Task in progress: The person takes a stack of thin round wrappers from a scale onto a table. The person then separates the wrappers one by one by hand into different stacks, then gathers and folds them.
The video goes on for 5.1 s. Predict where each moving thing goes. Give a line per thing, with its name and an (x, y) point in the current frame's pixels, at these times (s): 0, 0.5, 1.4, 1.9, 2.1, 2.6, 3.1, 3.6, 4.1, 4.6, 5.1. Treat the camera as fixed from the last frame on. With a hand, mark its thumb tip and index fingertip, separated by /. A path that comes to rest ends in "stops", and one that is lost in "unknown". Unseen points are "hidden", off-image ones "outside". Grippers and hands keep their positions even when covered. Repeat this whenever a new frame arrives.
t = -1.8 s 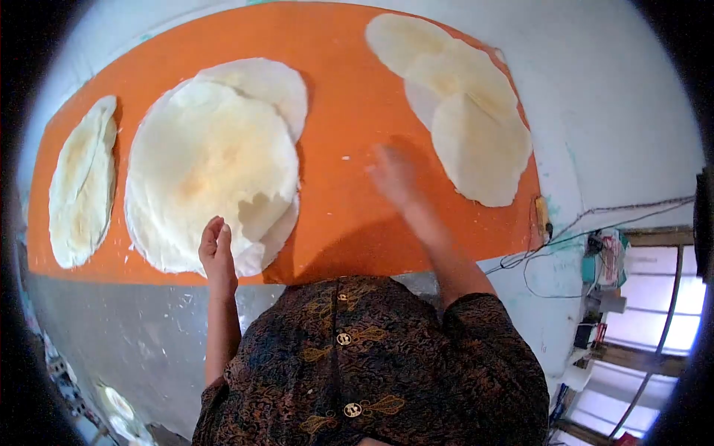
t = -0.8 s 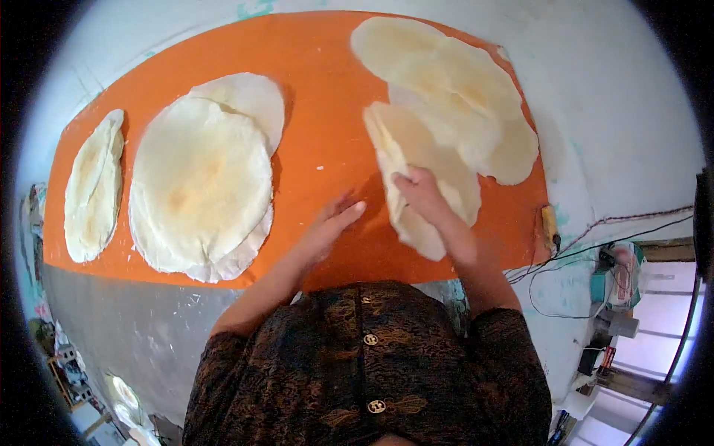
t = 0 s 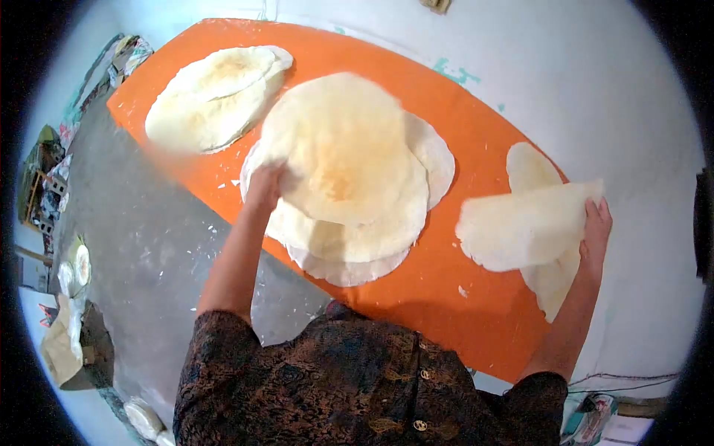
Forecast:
thin round wrapper: (337, 151) (313, 173) (319, 198) (319, 198) (319, 198) (319, 198) (319, 198) (319, 198) hidden hidden hidden
thin round wrapper: (529, 226) (395, 94) (352, 139) (352, 139) (352, 139) (352, 139) (352, 139) (352, 139) hidden hidden hidden
thin round wrapper: (561, 232) (561, 232) (561, 232) (566, 236) (564, 235) (508, 272) (485, 279) (466, 266) (356, 191) (339, 212) (339, 212)
thin round wrapper: (562, 231) (562, 231) (562, 231) (566, 235) (564, 233) (504, 271) (482, 277) (487, 274) (535, 162) (388, 167) (425, 120)
left hand: (287, 167)/(290, 168) (293, 220)/(298, 226) (442, 299)/(436, 300) (449, 294)/(449, 289) (454, 294)/(454, 290) (491, 277)/(482, 261) (460, 272)/(465, 268) (464, 251)/(465, 257) (306, 215)/(309, 212) (369, 289)/(373, 295) (376, 307)/(378, 315)
right hand: (588, 198)/(587, 188) (364, 130)/(357, 124) (528, 244)/(533, 242) (556, 251)/(562, 246) (562, 250)/(562, 247) (509, 254)/(503, 260) (459, 285)/(470, 265) (499, 273)/(498, 270) (588, 145)/(584, 135) (389, 210)/(385, 203) (446, 129)/(444, 126)

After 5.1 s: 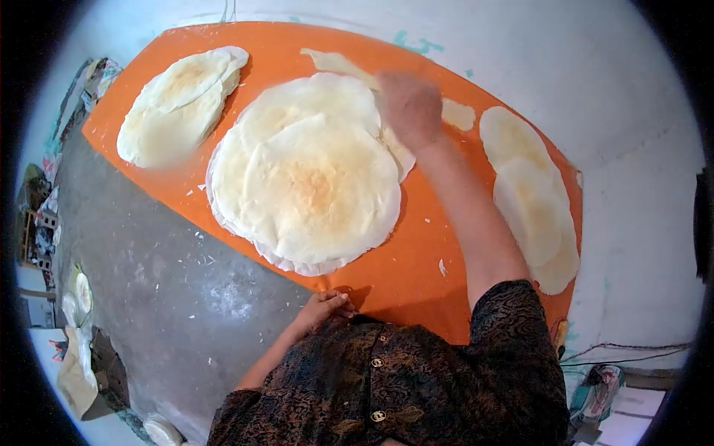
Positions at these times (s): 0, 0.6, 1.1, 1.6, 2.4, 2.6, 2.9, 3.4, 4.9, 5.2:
thin round wrapper: (379, 95) (340, 140) (340, 140) (340, 140) hidden hidden hidden hidden hidden hidden
thin round wrapper: (527, 212) (527, 212) (531, 214) (537, 212) (427, 150) (326, 103) (310, 136) stops
thin round wrapper: (556, 256) (556, 256) (556, 256) (556, 256) (556, 256) (556, 256) (556, 256) (552, 244) (478, 279) (447, 239)
thin round wrapper: (556, 254) (556, 254) (556, 254) (556, 254) (556, 254) (556, 254) (556, 254) (553, 242) (479, 276) (499, 257)
left hand: (345, 295)/(349, 303) (366, 306)/(367, 310) (367, 292)/(369, 306) (395, 293)/(396, 306) (375, 129)/(384, 126) (263, 131)/(271, 126) (248, 164)/(255, 162) (411, 272)/(415, 249) (456, 263)/(452, 258) (446, 212)/(442, 215)
right hand: (385, 98)/(384, 95) (465, 218)/(470, 205) (521, 257)/(523, 246) (528, 245)/(528, 244) (437, 290)/(439, 285) (421, 284)/(424, 277) (441, 271)/(443, 267) (528, 262)/(539, 252) (460, 260)/(453, 258) (537, 270)/(534, 263)

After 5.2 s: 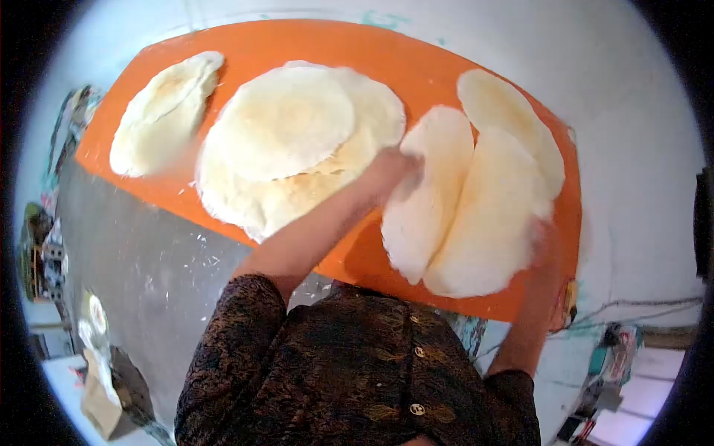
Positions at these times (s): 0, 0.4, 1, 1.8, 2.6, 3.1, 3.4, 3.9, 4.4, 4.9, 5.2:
thin round wrapper: (426, 195) (273, 139) (236, 165) hidden hidden hidden hidden hidden hidden hidden hidden
thin round wrapper: (491, 214) (530, 202) (315, 135) (310, 149) (310, 149) (310, 149) (310, 149) (310, 149) (310, 149) (310, 149) hidden
thin round wrapper: (499, 108) (499, 108) (499, 108) (499, 108) (499, 108) (469, 194) (473, 194) (479, 192) (480, 195) (437, 129) (354, 115)
thin round wrapper: (499, 107) (499, 107) (499, 107) (499, 107) (499, 107) (470, 192) (476, 191) (485, 190) (505, 191) (538, 156) (516, 140)
thin round wrapper: (541, 158) (541, 158) (541, 158) (541, 158) (544, 167) (541, 228) stops
thin round wrapper: (541, 157) (541, 157) (541, 157) (541, 157) (544, 166) (542, 227) stops
left hand: (418, 165)/(415, 170) (228, 167)/(236, 162) (220, 202)/(226, 199) (376, 260)/(372, 264) (400, 229)/(396, 227) (438, 184)/(435, 187) (454, 173)/(455, 176) (479, 165)/(477, 170) (493, 171)/(493, 174) (420, 99)/(422, 104) (316, 64)/(321, 67)
right hand: (531, 221)/(527, 216) (577, 174)/(574, 162) (319, 191)/(309, 183) (418, 175)/(416, 176) (516, 170)/(517, 172) (519, 285)/(515, 293) (490, 218)/(499, 200) (484, 189)/(486, 179) (502, 185)/(500, 185) (580, 153)/(574, 149) (559, 129)/(552, 121)

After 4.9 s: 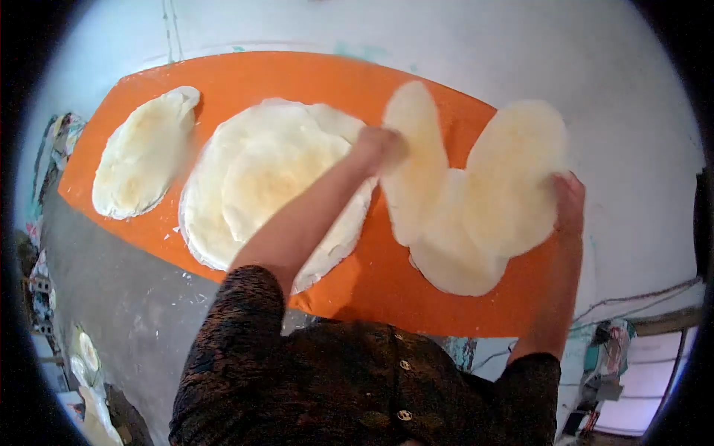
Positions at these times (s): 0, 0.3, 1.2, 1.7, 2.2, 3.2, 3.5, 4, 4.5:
thin round wrapper: (414, 162) (332, 154) (299, 196) (299, 196) (299, 196) (299, 196) (299, 196) hidden hidden
thin round wrapper: (513, 178) (491, 167) (240, 170) (243, 180) (266, 178) (266, 178) (266, 178) hidden hidden
thin round wrapper: (455, 245) (455, 245) (455, 245) (455, 245) (462, 233) (471, 259) (465, 262) (338, 172) (275, 214)
thin round wrapper: (455, 244) (455, 244) (455, 244) (455, 244) (463, 231) (472, 258) (468, 259) (500, 258) (489, 194)
left hand: (397, 140)/(399, 145) (294, 109)/(299, 113) (240, 282)/(247, 282) (297, 302)/(300, 301) (377, 276)/(379, 276) (430, 259)/(434, 260) (443, 268)/(444, 259) (287, 165)/(300, 154) (235, 258)/(233, 257)
right hand: (555, 177)/(549, 173) (534, 157)/(527, 150) (241, 216)/(239, 213) (284, 225)/(277, 198) (433, 265)/(437, 254) (437, 270)/(440, 259) (442, 257)/(439, 252) (561, 247)/(545, 248) (524, 173)/(517, 144)

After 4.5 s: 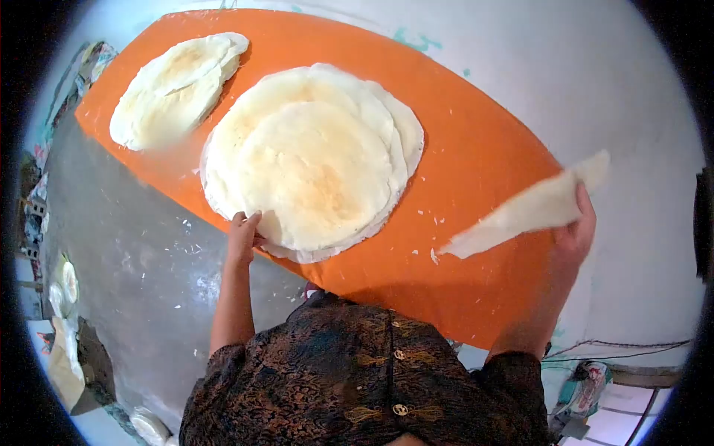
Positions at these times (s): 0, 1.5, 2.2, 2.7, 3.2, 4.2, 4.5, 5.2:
large stack of round wrappers: (310, 163) (306, 163) (312, 157) (321, 154) (338, 79) (175, 98) (175, 100) (162, 88)
stack of round wrappers: (176, 90) (176, 90) (176, 90) (176, 90) (176, 90) (176, 90) (176, 90) (147, 99)
thin round wrapper: (312, 176) (272, 185) hidden hidden hidden hidden hidden hidden
thin round wrapper: (530, 209) (326, 141) (288, 117) (311, 112) hidden hidden hidden hidden
left hand: (256, 213)/(252, 212) (207, 178)/(240, 166) (258, 132)/(270, 129) (263, 131)/(275, 129) (262, 95)/(274, 95) (109, 139)/(113, 141) (114, 126)/(120, 131) (108, 104)/(118, 104)
right hand: (567, 198)/(566, 171) (345, 181)/(349, 169) (309, 137)/(316, 135) (292, 115)/(307, 106) (291, 81)/(317, 68) (161, 87)/(168, 71) (160, 87)/(169, 71) (124, 115)/(122, 100)

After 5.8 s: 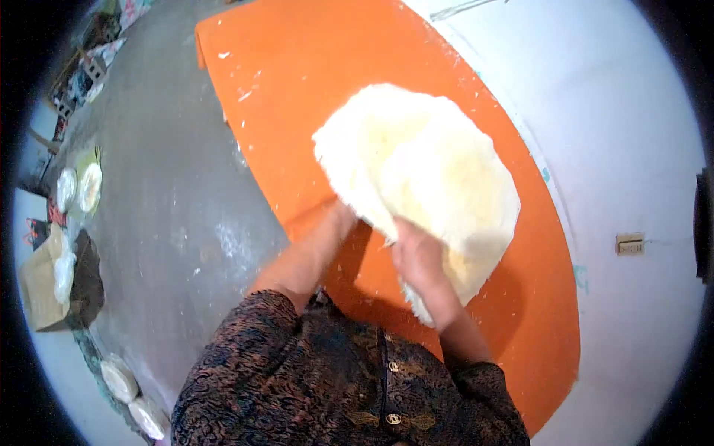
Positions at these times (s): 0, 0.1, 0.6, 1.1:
large stack of round wrappers: (422, 190) (418, 197) (405, 158) (315, 43)
stack of round wrappers: (411, 203) (401, 211) (382, 180) (315, 77)
left hand: (365, 167)/(377, 172) (371, 164)/(382, 170) (359, 139)/(370, 148) (289, 22)/(301, 32)
right hand: (397, 242)/(398, 219) (393, 245)/(401, 213) (382, 145)/(405, 127) (303, 21)/(328, 17)

